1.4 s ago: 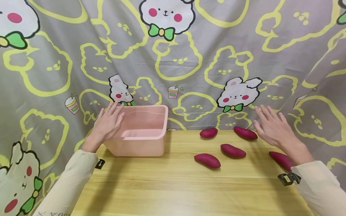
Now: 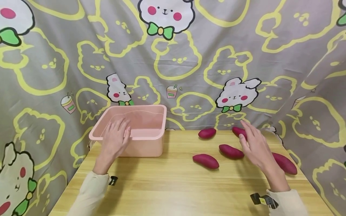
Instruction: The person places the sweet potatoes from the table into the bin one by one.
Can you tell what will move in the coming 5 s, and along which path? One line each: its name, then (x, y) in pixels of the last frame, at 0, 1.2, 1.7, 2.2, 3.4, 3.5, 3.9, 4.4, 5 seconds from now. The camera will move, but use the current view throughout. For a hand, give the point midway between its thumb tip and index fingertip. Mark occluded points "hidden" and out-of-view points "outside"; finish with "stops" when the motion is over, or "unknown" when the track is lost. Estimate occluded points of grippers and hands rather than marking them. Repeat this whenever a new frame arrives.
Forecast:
tapered purple sweet potato: (206, 161) (206, 161) (206, 161) (206, 161) (205, 160) (205, 160) (205, 156) (204, 150) (202, 141)
left hand: (129, 124) (132, 138) stops
right hand: (242, 128) (219, 142) (212, 149) (205, 159) (206, 161) (206, 160) (206, 157) (205, 150) (202, 142)

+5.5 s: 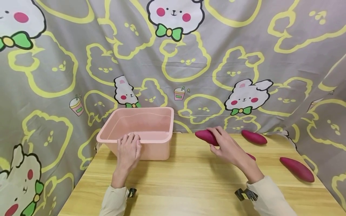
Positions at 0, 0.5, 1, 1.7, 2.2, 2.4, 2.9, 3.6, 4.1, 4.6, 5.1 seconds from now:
tapered purple sweet potato: (209, 137) (203, 131) (194, 124) (180, 120) (170, 121) (165, 123) (157, 124) (157, 133) (159, 133) stops
right hand: (209, 138) (204, 131) (194, 125) (181, 120) (170, 121) (167, 122) (158, 125) (157, 132) (157, 133) (159, 134) (175, 137)

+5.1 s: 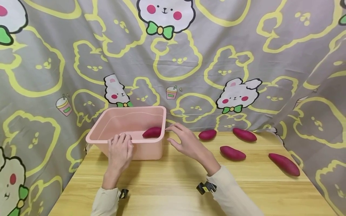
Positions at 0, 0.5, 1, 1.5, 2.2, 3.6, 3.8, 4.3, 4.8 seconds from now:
right hand: (167, 136) (186, 142) (202, 145) (214, 142) (225, 141) (229, 151) (231, 152) (232, 151) (232, 148)

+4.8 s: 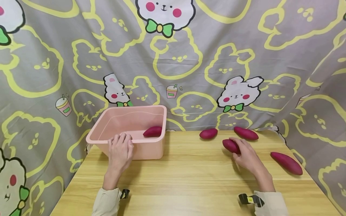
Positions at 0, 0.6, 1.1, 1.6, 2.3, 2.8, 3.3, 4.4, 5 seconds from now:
plump purple sweet potato: (234, 147) (232, 144) (230, 142) (229, 141) (225, 139) (223, 139) (217, 140) (207, 139) (199, 137)
right hand: (234, 147) (232, 144) (231, 143) (229, 142) (225, 141) (222, 141) (218, 142) (208, 141) (199, 139)

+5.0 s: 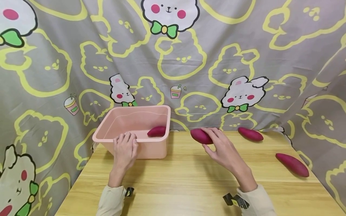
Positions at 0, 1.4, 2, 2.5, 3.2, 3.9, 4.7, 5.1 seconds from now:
plump purple sweet potato: (202, 136) (183, 128) (173, 127) (164, 126) (155, 127) (150, 128) (149, 130) (149, 131)
right hand: (203, 138) (183, 130) (173, 128) (165, 128) (155, 127) (149, 128) (148, 130) (148, 131)

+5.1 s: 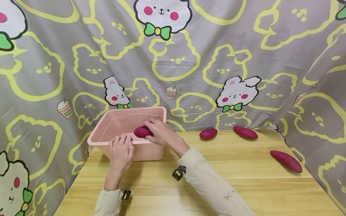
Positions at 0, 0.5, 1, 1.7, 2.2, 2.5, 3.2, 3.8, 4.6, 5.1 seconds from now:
right hand: (144, 132) (144, 134) (146, 136) (152, 133) (163, 132) (169, 133) (188, 133) (198, 131) (202, 133) (206, 136)

